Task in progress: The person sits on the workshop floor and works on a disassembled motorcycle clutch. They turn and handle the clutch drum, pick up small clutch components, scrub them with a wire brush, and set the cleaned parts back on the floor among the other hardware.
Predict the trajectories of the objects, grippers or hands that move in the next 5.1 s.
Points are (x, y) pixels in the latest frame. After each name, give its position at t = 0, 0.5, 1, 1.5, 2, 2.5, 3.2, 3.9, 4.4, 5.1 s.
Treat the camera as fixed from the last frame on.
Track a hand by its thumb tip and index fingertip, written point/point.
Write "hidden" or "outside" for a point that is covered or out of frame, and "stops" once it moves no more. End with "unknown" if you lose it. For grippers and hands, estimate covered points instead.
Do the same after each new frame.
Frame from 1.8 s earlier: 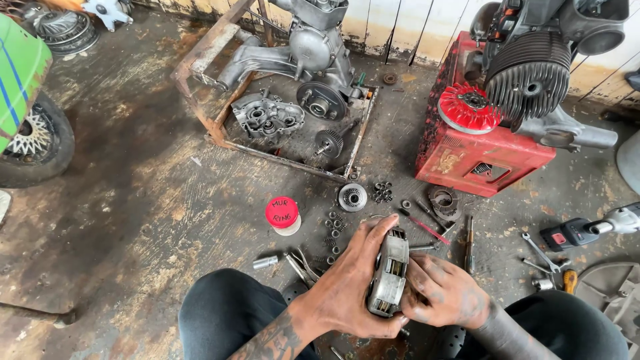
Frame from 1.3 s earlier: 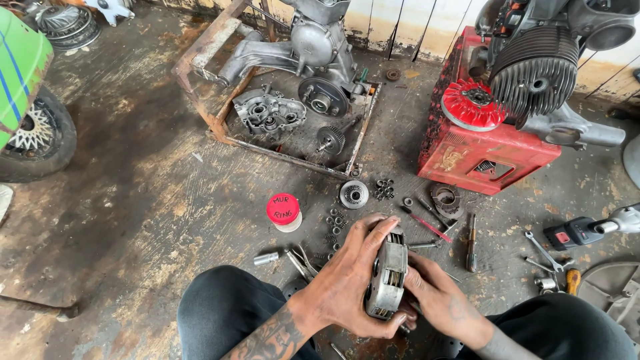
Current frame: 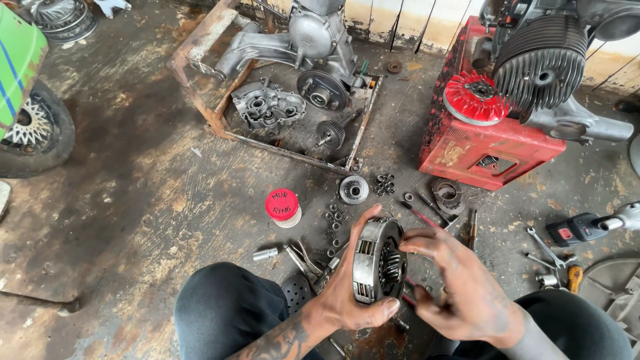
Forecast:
round metal clutch drum with central gear: (379, 262) (389, 225) (363, 203) (314, 237) (356, 232) (373, 230) (371, 231) (368, 235) (375, 236) (367, 236)
left hand: (392, 305)/(380, 206) (422, 290)/(345, 191) (394, 227)/(409, 211) (321, 263)/(300, 206) (278, 252)/(320, 179) (310, 231)/(343, 173) (309, 233)/(344, 182) (309, 236)/(343, 179) (333, 245)/(369, 209) (323, 250)/(343, 187)
right hand: (422, 295)/(404, 244) (449, 177)/(371, 209) (374, 224)/(397, 200) (306, 237)/(355, 242) (397, 245)/(368, 190) (371, 231)/(414, 234) (381, 245)/(376, 201) (389, 254)/(378, 207) (382, 239)/(420, 232) (407, 257)/(374, 203)

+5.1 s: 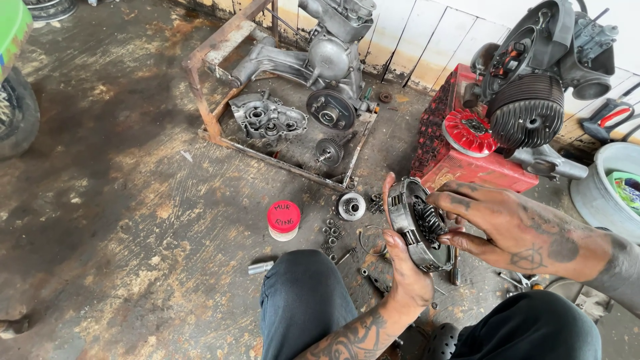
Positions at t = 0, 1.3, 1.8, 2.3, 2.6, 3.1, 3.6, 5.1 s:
round metal clutch drum with central gear: (421, 225) (401, 230) (401, 234) (400, 229) (399, 230) (399, 230) (399, 228) (407, 231)
left hand: (387, 235)/(394, 184) (361, 265)/(354, 191) (363, 271)/(355, 196) (365, 263)/(353, 196) (358, 267)/(353, 194) (361, 263)/(353, 194) (364, 262)/(354, 193) (429, 263)/(385, 250)
right hand: (452, 244)/(431, 197) (436, 245)/(414, 210) (453, 248)/(412, 211) (418, 217)/(434, 222) (426, 230)/(433, 224) (458, 238)/(404, 204) (410, 219)/(429, 223) (415, 219)/(443, 226)

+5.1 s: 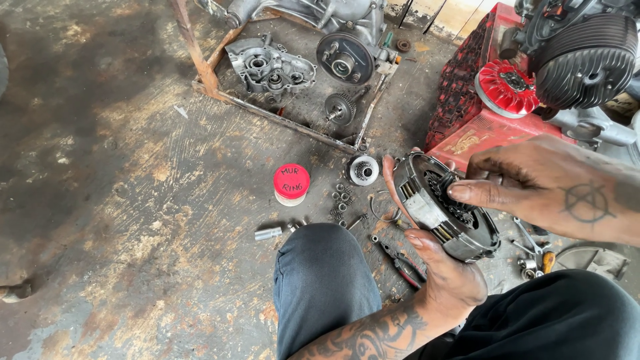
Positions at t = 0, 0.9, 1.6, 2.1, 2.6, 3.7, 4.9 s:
round metal clutch drum with central gear: (446, 206) (452, 211) (453, 213) (456, 211) (459, 215) (460, 215) (470, 206)
left hand: (466, 242)/(423, 228) (471, 255)/(428, 235) (465, 249)/(438, 217) (448, 226)/(413, 170) (471, 259)/(435, 236) (423, 240)/(410, 161) (472, 209)/(457, 158)
right hand: (459, 193)/(489, 202) (488, 220)/(462, 182) (510, 219)/(453, 186) (468, 205)/(486, 198) (486, 224)/(471, 191) (513, 229)/(470, 197) (476, 213)/(467, 190)

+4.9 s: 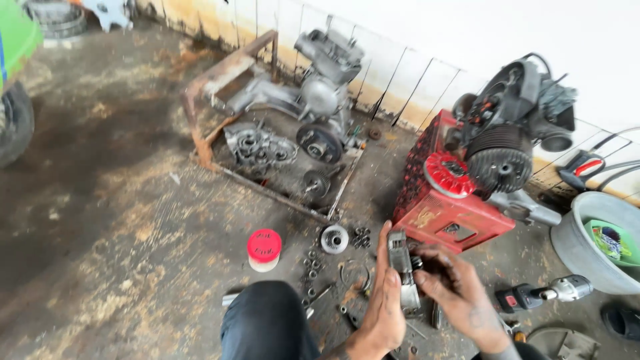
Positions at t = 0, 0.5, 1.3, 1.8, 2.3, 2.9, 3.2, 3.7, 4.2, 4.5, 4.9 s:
round metal clutch drum with central gear: (404, 270) (437, 295) (434, 296) (430, 297) (429, 298) (423, 306) (430, 306) (420, 315) (428, 316) (426, 320) (431, 323)
left hand: (389, 271)/(388, 226) (467, 334)/(441, 255) (462, 331)/(439, 245) (456, 333)/(432, 246) (454, 332)/(433, 248) (452, 339)/(437, 251) (453, 342)/(440, 252) (449, 349)/(442, 256) (445, 358)/(455, 267) outside/(458, 276) outside/(459, 282)
right hand: (416, 278)/(410, 256) (441, 316)/(437, 294) (439, 321)/(440, 294) (436, 332)/(440, 300) (433, 331)/(438, 301) (432, 319)/(420, 306) (434, 342)/(424, 289) (427, 313)/(402, 310) (425, 338)/(429, 297) (425, 341)/(431, 300) (435, 343)/(432, 331)

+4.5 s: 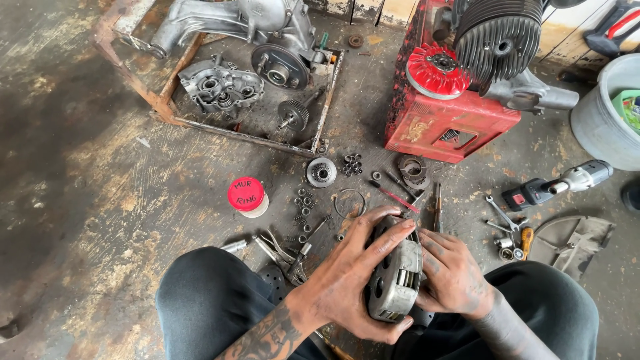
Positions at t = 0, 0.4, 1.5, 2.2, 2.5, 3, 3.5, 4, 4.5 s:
right hand: (406, 284)/(407, 242) (400, 295)/(404, 278) (408, 297)/(388, 270) (404, 290)/(404, 260) (402, 290)/(407, 259) (407, 285)/(397, 272) (398, 294)/(385, 258) (399, 301)/(406, 256) (398, 295)/(404, 252)

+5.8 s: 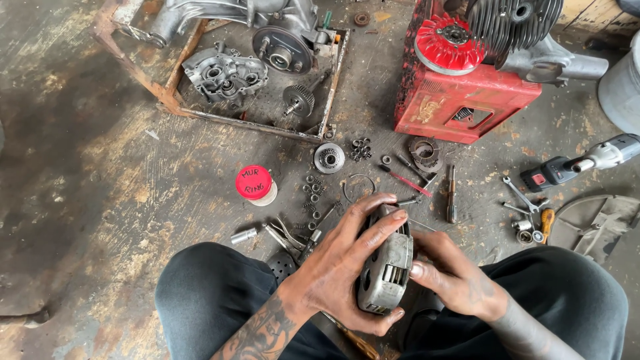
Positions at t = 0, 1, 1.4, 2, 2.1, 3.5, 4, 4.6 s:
round metal clutch drum with central gear: (385, 260) (384, 253) (396, 250) (398, 247) (400, 250) (409, 252) (381, 233) (363, 228)
left hand: (397, 310)/(405, 214) (395, 305)/(399, 203) (394, 292)/(410, 206) (397, 287)/(414, 222) (400, 286)/(413, 222) (410, 284)/(416, 245) (403, 288)/(374, 177) (314, 200)/(377, 189)
right hand: (416, 272)/(405, 236) (405, 281)/(404, 224) (419, 245)/(394, 238) (421, 239)/(401, 229) (422, 237)/(402, 227) (431, 251)/(416, 218) (423, 259)/(401, 218) (391, 288)/(410, 198)

